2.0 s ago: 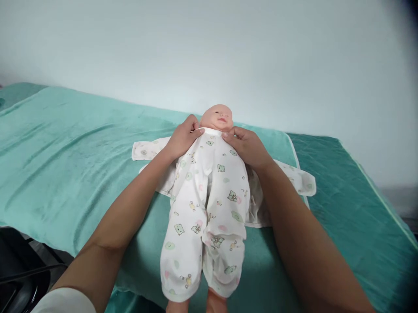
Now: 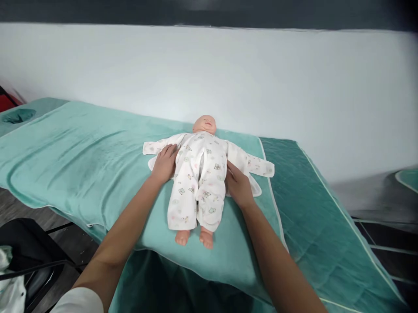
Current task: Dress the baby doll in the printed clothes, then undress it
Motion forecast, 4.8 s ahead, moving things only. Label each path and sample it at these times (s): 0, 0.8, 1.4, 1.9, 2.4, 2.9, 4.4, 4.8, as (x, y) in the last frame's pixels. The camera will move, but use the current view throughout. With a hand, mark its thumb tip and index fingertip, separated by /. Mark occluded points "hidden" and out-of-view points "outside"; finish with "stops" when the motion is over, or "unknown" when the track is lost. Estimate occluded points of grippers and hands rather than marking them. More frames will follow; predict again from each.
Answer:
white printed baby pants: (199, 180) (197, 183) (197, 181) (197, 185) (196, 185) (196, 185) (196, 183) (192, 187)
left hand: (177, 160)/(182, 151) (166, 172)/(172, 170) (166, 172)/(172, 170) (166, 171)/(172, 170) (166, 172)/(172, 170) (165, 172)/(172, 170) (175, 181)/(167, 189) (170, 178)/(165, 185)
right hand: (226, 170)/(223, 159) (194, 239)/(188, 238) (212, 228)/(209, 222) (219, 243)/(214, 238) (208, 244)/(208, 239) (201, 240)/(199, 240) (173, 236)/(169, 237) (182, 240)/(176, 241)

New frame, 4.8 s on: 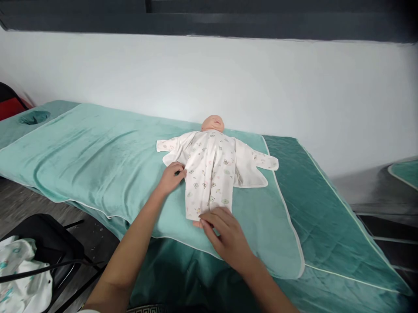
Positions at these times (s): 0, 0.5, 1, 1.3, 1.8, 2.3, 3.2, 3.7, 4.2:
white printed baby shirt: (244, 163) (244, 163) (244, 163) (244, 163) (244, 163) (244, 163) (243, 162) (232, 155) (232, 151)
left hand: (186, 171)/(182, 177) (190, 178)/(194, 178) (194, 176)/(204, 170) (200, 173)/(209, 168) (189, 171)/(191, 167) (187, 173)/(185, 178) (171, 160)/(164, 156) (169, 159)/(167, 160) (182, 147)/(180, 156)
right hand: (206, 220)/(200, 222) (229, 189)/(222, 181) (223, 184)/(219, 179) (219, 185)/(218, 174) (222, 188)/(216, 182) (224, 187)/(220, 187) (254, 163)/(256, 168) (226, 174)/(224, 175) (231, 160)/(229, 164)

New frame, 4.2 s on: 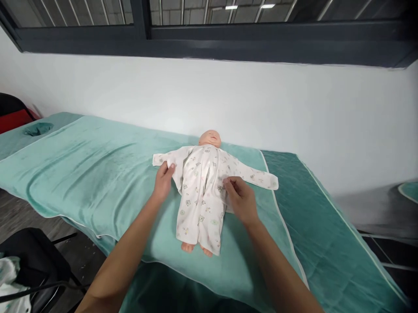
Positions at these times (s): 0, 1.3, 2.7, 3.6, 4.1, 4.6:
white printed baby shirt: (225, 172) (212, 168) stops
left hand: (175, 165)/(174, 173) (195, 140)/(194, 146) (212, 145)/(211, 147) (214, 146)/(213, 146) (212, 148)/(214, 149) (212, 146)/(214, 151)
right hand: (226, 180)/(224, 184) (217, 145)/(216, 149) (218, 145)/(214, 149) (212, 150)/(213, 149) (214, 148)/(217, 152) (217, 146)/(220, 155)

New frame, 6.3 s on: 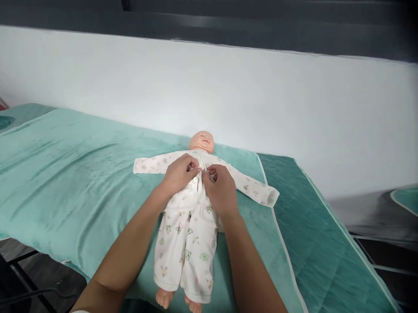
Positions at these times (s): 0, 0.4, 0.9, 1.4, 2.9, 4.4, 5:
left hand: (198, 169)/(197, 170) (206, 163)/(204, 167) (203, 166)/(202, 169) (204, 167)/(201, 168) (201, 185)/(196, 187) (197, 187)/(198, 188) (198, 188)/(199, 183)
right hand: (205, 172)/(207, 172) (211, 166)/(210, 168) (204, 169)/(204, 167) (201, 172)/(200, 170) (209, 182)/(213, 194) (203, 178)/(204, 188) (199, 181)/(203, 184)

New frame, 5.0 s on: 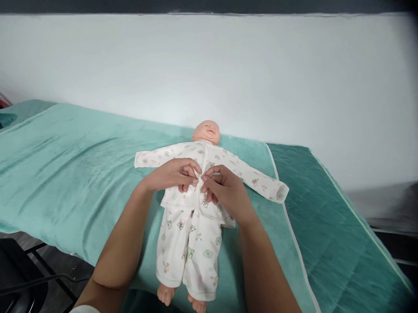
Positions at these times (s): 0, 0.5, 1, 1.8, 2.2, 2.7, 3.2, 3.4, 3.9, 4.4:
left hand: (200, 183)/(202, 177) (204, 171)/(203, 170) (203, 179)/(197, 185) (204, 165)/(214, 154) (204, 157)/(212, 148) (205, 157)/(211, 148) (202, 160)/(209, 149) (198, 158)/(207, 150) (192, 154)/(200, 148) (176, 153)/(186, 149)
right hand: (202, 175)/(206, 177) (205, 172)/(207, 174) (209, 170)/(211, 171) unknown

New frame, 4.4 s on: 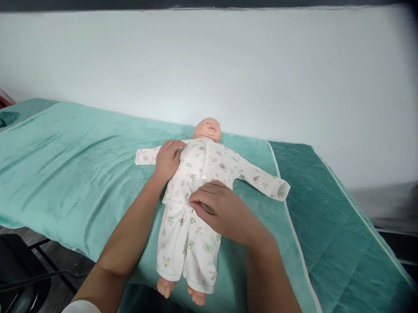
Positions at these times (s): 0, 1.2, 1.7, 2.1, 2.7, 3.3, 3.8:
left hand: (176, 150)/(187, 146) (135, 160)/(140, 149) (135, 160)/(141, 149) (134, 160)/(141, 148) (135, 161)/(141, 149) (146, 173)/(142, 159) (156, 265)/(159, 254)
right hand: (195, 201)/(194, 210) (257, 185)/(261, 176) (273, 178)/(278, 174) (283, 180)/(285, 167) (253, 179)/(256, 164) (250, 186)/(271, 177) (208, 286)/(213, 265)

